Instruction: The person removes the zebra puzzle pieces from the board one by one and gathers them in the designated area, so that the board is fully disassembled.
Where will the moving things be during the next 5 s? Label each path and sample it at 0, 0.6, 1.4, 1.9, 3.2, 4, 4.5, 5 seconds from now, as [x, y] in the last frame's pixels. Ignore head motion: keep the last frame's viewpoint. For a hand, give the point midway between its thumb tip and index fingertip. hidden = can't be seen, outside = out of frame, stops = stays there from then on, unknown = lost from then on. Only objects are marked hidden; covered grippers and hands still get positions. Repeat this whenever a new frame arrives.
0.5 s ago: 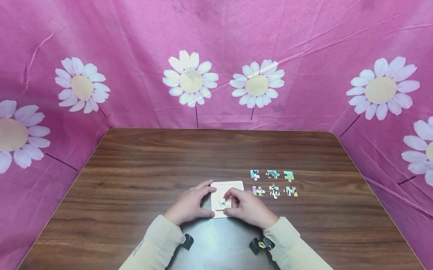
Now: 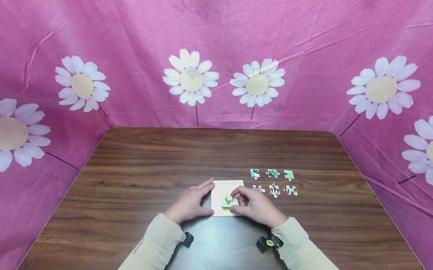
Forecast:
green left-corner zebra puzzle piece: [228, 201] [234, 201] [246, 203] [254, 204] [258, 205] stops
right hand: [234, 207] [240, 207] [255, 209] [263, 210] [260, 207] [238, 204] [234, 206] [235, 206]

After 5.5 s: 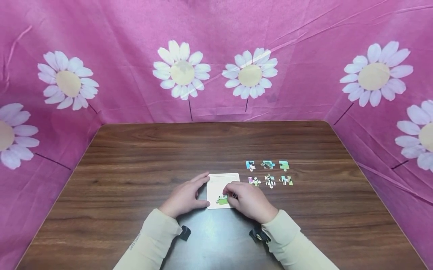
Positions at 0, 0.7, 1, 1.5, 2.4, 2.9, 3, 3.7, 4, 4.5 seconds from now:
green edge puzzle piece with zebra legs: [223, 200] [226, 203] [232, 203] [247, 200] [268, 199] [272, 198] stops
right hand: [230, 199] [235, 202] [242, 203] [257, 199] [277, 197] [283, 195] [282, 196] [276, 193] [259, 195] [242, 200]

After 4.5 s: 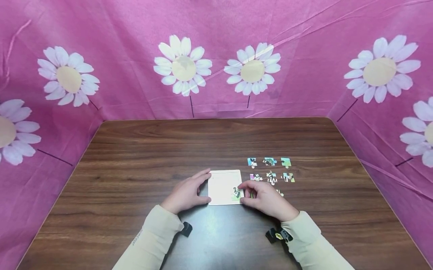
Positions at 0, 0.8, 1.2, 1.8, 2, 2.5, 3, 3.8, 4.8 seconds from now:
green right-corner zebra puzzle piece: [236, 194] [237, 195] [234, 195] [235, 195] [235, 195] [235, 195] [243, 192] [268, 193] [290, 193]
right hand: [244, 197] [240, 198] [238, 197] [239, 198] [239, 198] [240, 197] [248, 194] [274, 196] [298, 196]

